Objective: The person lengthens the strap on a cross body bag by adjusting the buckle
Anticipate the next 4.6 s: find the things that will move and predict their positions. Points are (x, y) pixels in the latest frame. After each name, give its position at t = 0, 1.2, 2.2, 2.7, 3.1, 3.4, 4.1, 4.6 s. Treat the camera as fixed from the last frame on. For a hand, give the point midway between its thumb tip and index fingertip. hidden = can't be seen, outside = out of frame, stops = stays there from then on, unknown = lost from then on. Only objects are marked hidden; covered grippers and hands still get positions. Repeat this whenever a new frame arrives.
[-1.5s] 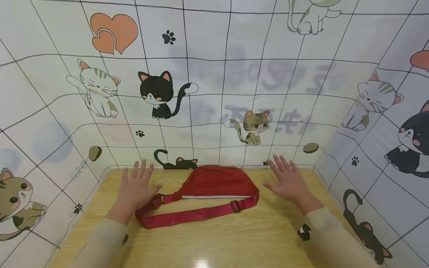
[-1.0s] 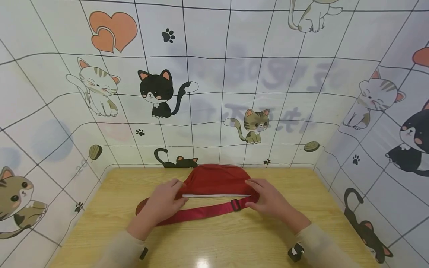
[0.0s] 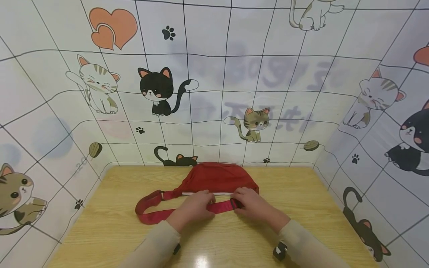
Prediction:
left hand: (217, 211) (223, 200) (229, 199) (231, 199) (231, 199) (225, 198) stops

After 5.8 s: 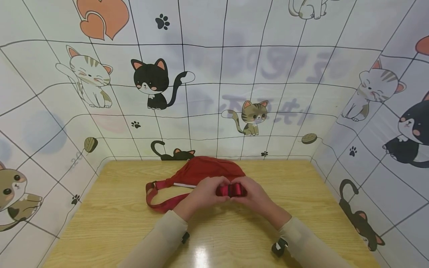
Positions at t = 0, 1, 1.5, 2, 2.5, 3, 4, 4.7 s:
left hand: (232, 193) (230, 194) (229, 194) (229, 194) (228, 195) (227, 194) (225, 193) (223, 193)

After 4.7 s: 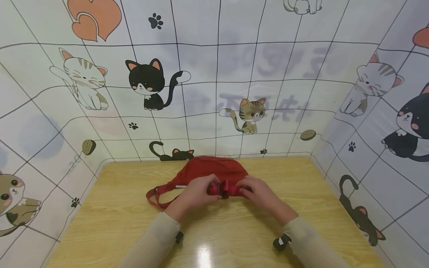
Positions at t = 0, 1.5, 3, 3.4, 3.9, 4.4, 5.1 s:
right hand: (240, 189) (229, 188) (228, 191) (222, 190) (224, 192) (223, 192) (221, 194)

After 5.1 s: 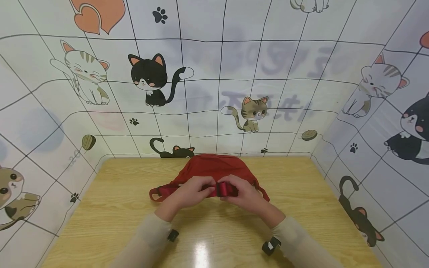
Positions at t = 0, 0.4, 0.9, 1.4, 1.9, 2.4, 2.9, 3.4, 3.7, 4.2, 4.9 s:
left hand: (217, 191) (210, 190) (215, 189) (208, 188) (212, 188) (218, 189) (219, 193) (215, 192) (211, 191) (211, 191) (207, 191)

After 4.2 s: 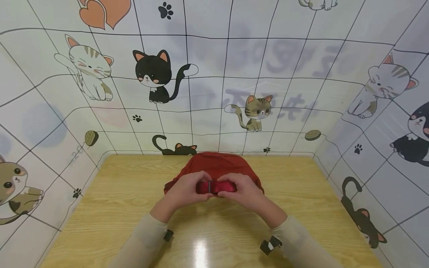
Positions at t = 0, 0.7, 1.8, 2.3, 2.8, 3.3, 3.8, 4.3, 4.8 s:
left hand: (213, 190) (210, 189) (206, 188) (204, 188) (200, 188) stops
right hand: (220, 189) (222, 187) (240, 184) (241, 197) (253, 192) (244, 193) (231, 190) (247, 192) (234, 190)

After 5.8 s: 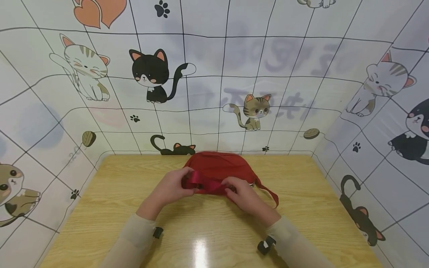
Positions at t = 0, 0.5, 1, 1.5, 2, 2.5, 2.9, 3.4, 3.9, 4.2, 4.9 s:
right hand: (226, 189) (243, 192) (226, 189) (214, 183) (223, 182) (220, 182) (210, 186) (210, 187) (212, 187) (212, 186) (208, 187)

